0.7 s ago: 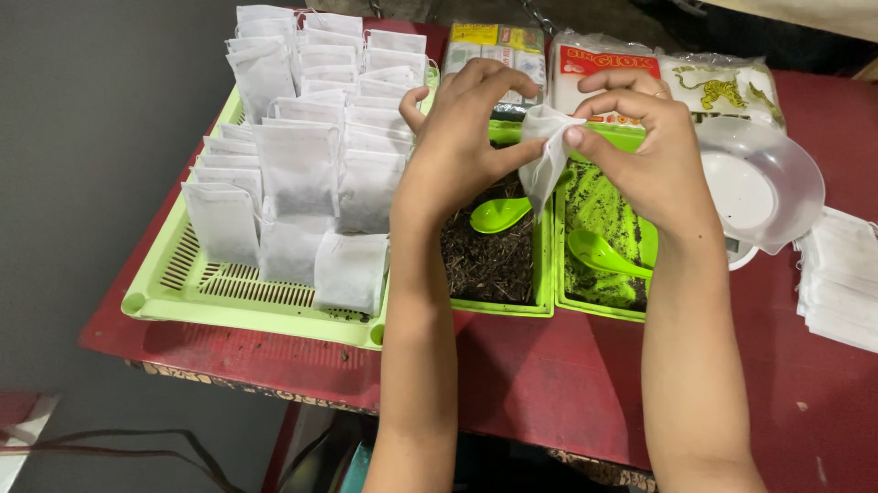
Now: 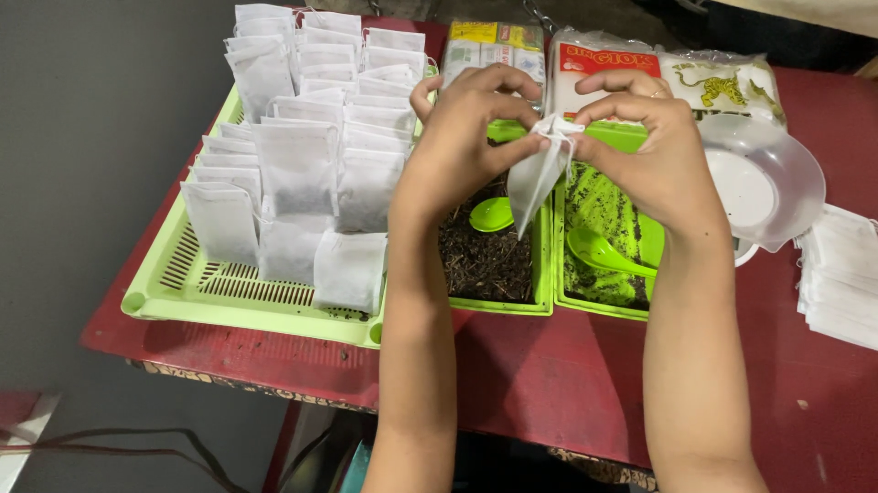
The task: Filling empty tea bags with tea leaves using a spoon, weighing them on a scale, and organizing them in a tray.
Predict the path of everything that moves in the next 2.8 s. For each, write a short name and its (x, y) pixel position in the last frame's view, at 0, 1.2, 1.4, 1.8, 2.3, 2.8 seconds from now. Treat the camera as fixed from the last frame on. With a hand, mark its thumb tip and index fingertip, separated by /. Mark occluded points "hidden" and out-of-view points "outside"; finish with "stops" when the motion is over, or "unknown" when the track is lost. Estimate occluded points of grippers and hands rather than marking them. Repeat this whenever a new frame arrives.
white drawstring tea bag: (539, 170) (529, 163) (534, 165) (532, 169) (526, 154) (527, 130)
left hand: (547, 143)/(538, 142) (529, 124)/(533, 134) (537, 136)/(536, 134) (542, 145)/(529, 144) (560, 187)/(550, 122) (519, 181)/(501, 151)
right hand: (563, 140)/(570, 126) (564, 142)/(565, 123) (571, 137)/(565, 127) (559, 140)/(563, 132) (558, 131)/(563, 118) (572, 127)/(571, 92)

